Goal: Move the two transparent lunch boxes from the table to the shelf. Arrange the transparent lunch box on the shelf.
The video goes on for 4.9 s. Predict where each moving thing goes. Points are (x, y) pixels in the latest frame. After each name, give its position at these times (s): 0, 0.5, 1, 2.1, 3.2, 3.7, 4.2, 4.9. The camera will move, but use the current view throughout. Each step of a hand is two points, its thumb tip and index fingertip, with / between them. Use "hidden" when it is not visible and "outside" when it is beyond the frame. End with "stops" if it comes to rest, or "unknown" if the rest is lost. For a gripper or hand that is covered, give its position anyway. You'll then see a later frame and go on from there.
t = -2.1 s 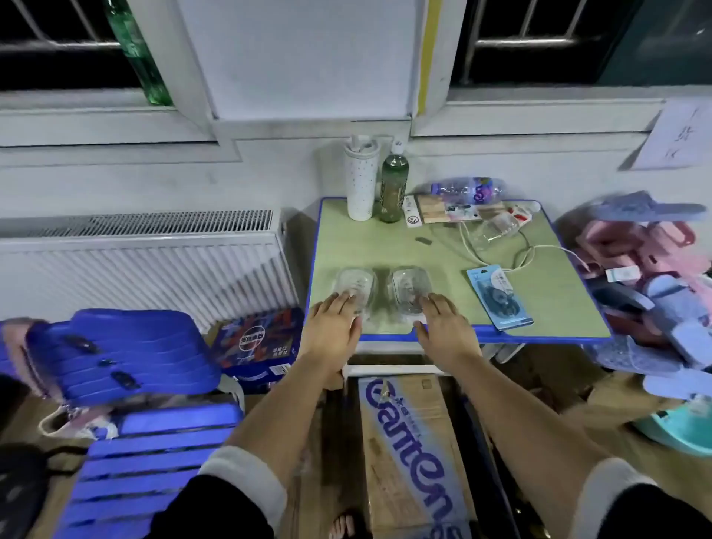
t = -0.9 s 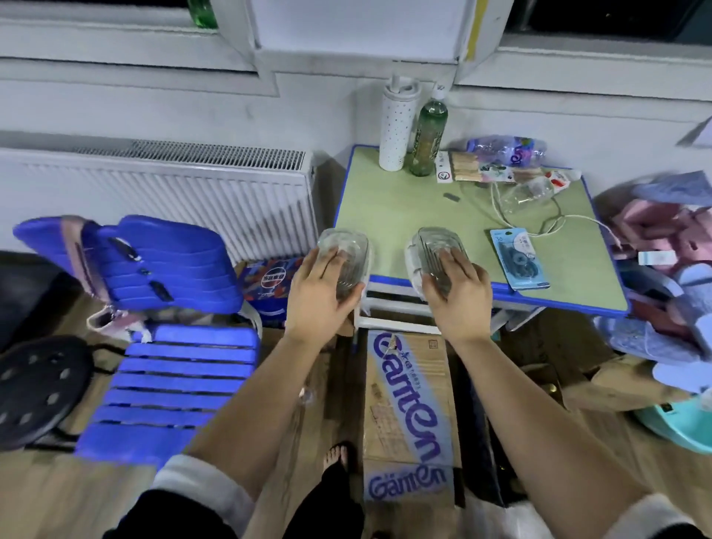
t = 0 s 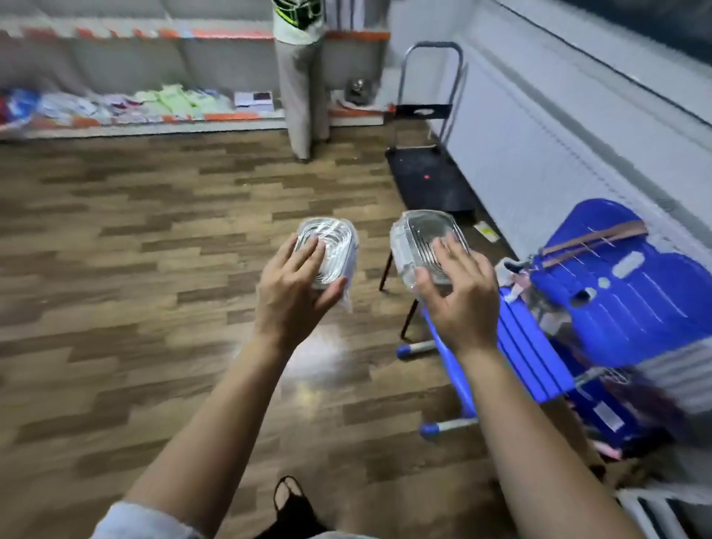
clear plastic-wrapped lunch box: (326, 251) (111, 187) outside outside outside outside outside outside
clear plastic-wrapped lunch box: (429, 247) (187, 164) (64, 86) outside outside outside outside outside
left hand: (340, 273)/(317, 247) (124, 204)/(96, 185) outside outside outside outside outside outside
right hand: (422, 267)/(436, 246) (173, 175)/(191, 161) (57, 91)/(67, 83) outside outside outside outside outside

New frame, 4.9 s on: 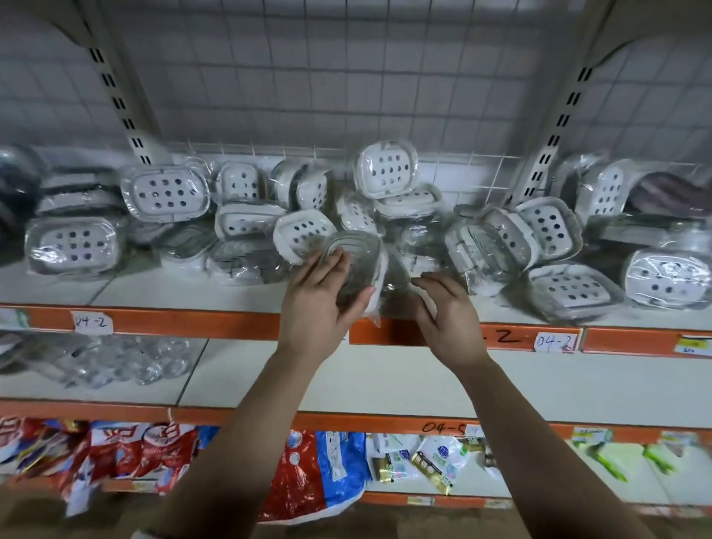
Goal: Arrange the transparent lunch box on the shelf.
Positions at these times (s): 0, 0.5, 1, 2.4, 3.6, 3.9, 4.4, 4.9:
clear plastic-wrapped lunch box: (355, 267) (378, 251) stops
clear-lidded box with perforated white base: (75, 244) (75, 244) (75, 244) (78, 251) (66, 265) (81, 269) (69, 280) (103, 319)
clear-lidded box with perforated white base: hidden hidden hidden (13, 222) (13, 222) (48, 228) (28, 251) outside
left hand: (366, 282)/(343, 258) (378, 263)/(360, 232) (168, 262)/(159, 242) outside outside/(16, 230) (46, 250)/(57, 222) (38, 265)/(44, 240) outside/(23, 289)
right hand: (419, 299)/(415, 285) (428, 281)/(423, 267) (253, 258)/(253, 242) (52, 236)/(78, 226) (47, 278)/(65, 255) (78, 290)/(85, 263) (58, 291)/(83, 275) (94, 347)/(119, 318)

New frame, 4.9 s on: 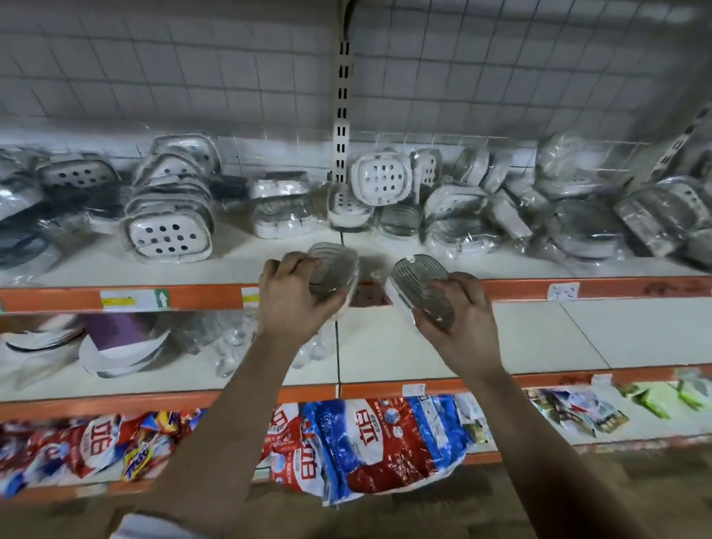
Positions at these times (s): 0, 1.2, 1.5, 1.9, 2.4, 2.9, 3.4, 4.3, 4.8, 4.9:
clear-lidded box with perforated white base: (421, 289) (423, 354) (420, 351) (415, 328) (415, 320) stops
clear-lidded box with perforated white base: (330, 276) (377, 335) (378, 317) stops
clear-lidded box in plastic wrap: (285, 217) (285, 217) (285, 217) (285, 217) (285, 217) (285, 217) (285, 217) (287, 226) (299, 249) (306, 252)
left hand: (344, 289)/(318, 269) (385, 346)/(368, 339) (385, 330)/(369, 315) (374, 348)/(359, 335) (377, 359)/(367, 346) (393, 384)/(383, 370) (340, 303)/(327, 285) (261, 225)/(256, 213) (259, 215)/(261, 204) (262, 207)/(263, 197)
right hand: (417, 314)/(431, 287) (418, 366)/(425, 357) (415, 365)/(422, 355) (409, 337)/(417, 327) (414, 341)/(420, 322) (442, 376)/(439, 359) (411, 288)/(407, 271) (302, 230)/(291, 210) (294, 253)/(299, 241) (296, 257)/(304, 243)

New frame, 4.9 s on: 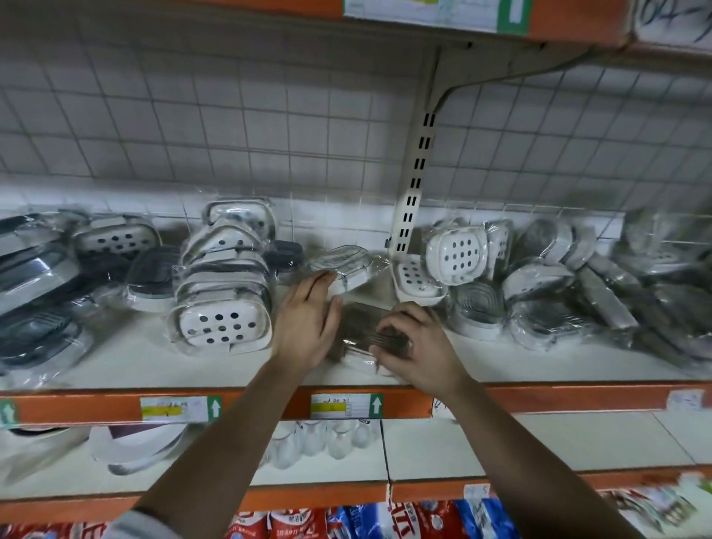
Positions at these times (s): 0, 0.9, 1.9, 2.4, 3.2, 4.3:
clear-lidded box in plastic wrap: (370, 336) (418, 339) (614, 474) (550, 504) (497, 456) (541, 465)
clear-lidded box in plastic wrap: (343, 268) (344, 303) (466, 431) (460, 504) (423, 428) (424, 435)
left hand: (336, 294)/(332, 277) (358, 328)/(349, 309) (549, 499)/(501, 448) outside/(477, 506) (454, 452)/(431, 422) (484, 496)/(463, 477)
right hand: (371, 351)/(378, 332) (416, 364)/(428, 333) (642, 511)/(623, 467) (559, 522)/(558, 503) (500, 472)/(501, 461) (528, 475)/(520, 458)

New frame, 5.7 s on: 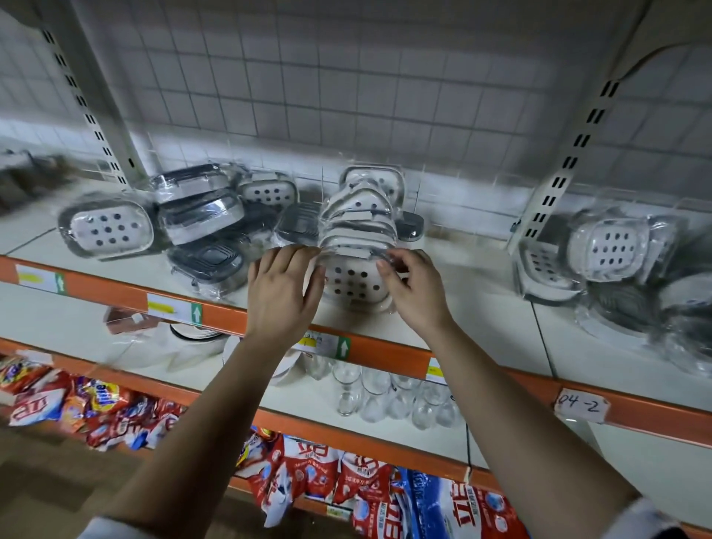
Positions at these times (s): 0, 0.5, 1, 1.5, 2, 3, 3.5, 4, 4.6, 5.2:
blue-lidded box with perforated white base: (356, 280) (414, 292) (466, 287) (470, 288) (478, 290) outside outside outside outside outside
blue-lidded box with perforated white base: (357, 242) (357, 242) (357, 242) (369, 256) (392, 285) outside outside outside outside outside
left hand: (318, 266)/(313, 256) (347, 270)/(343, 259) (373, 261)/(367, 249) (361, 247)/(355, 241) (397, 311)/(395, 289) outside/(705, 433) outside outside outside/(709, 472) outside/(707, 425)
right hand: (378, 262)/(385, 252) (436, 273)/(445, 270) (452, 315)/(461, 293) (462, 310)/(470, 293) (462, 309)/(484, 294) outside outside outside outside outside

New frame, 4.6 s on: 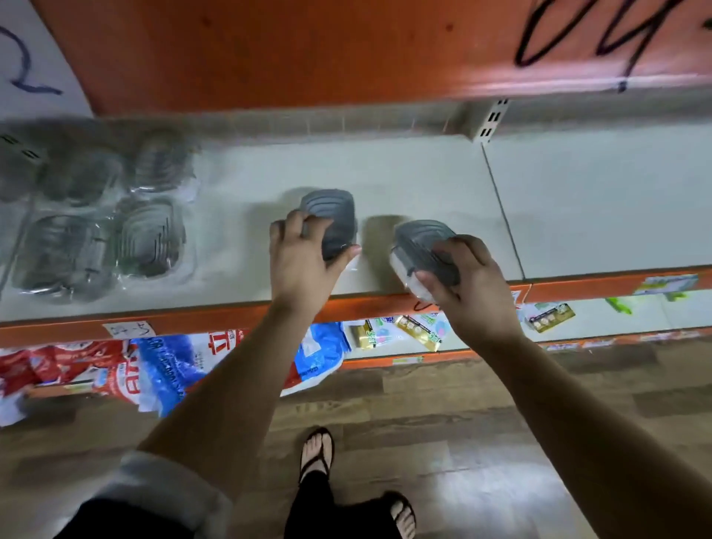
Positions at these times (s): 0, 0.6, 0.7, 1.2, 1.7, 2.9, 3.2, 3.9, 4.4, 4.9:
clear plastic-wrapped lunch box: outside outside outside outside outside outside outside outside hidden (178, 353)
blue-lidded box with perforated white base: (426, 256) (426, 232) (425, 218) (411, 157) (419, 164) stops
blue-lidded box with perforated white base: (329, 223) (355, 166) (345, 172) stops
left hand: (356, 248)/(325, 226) (369, 186)/(352, 162) (352, 210)/(340, 190) (338, 239)/(337, 237) (334, 283)/(329, 287) unknown
right hand: (421, 272)/(435, 252) (419, 250)/(434, 232) (420, 235)/(434, 216) (408, 173)/(421, 166) (425, 255)/(428, 233) unknown

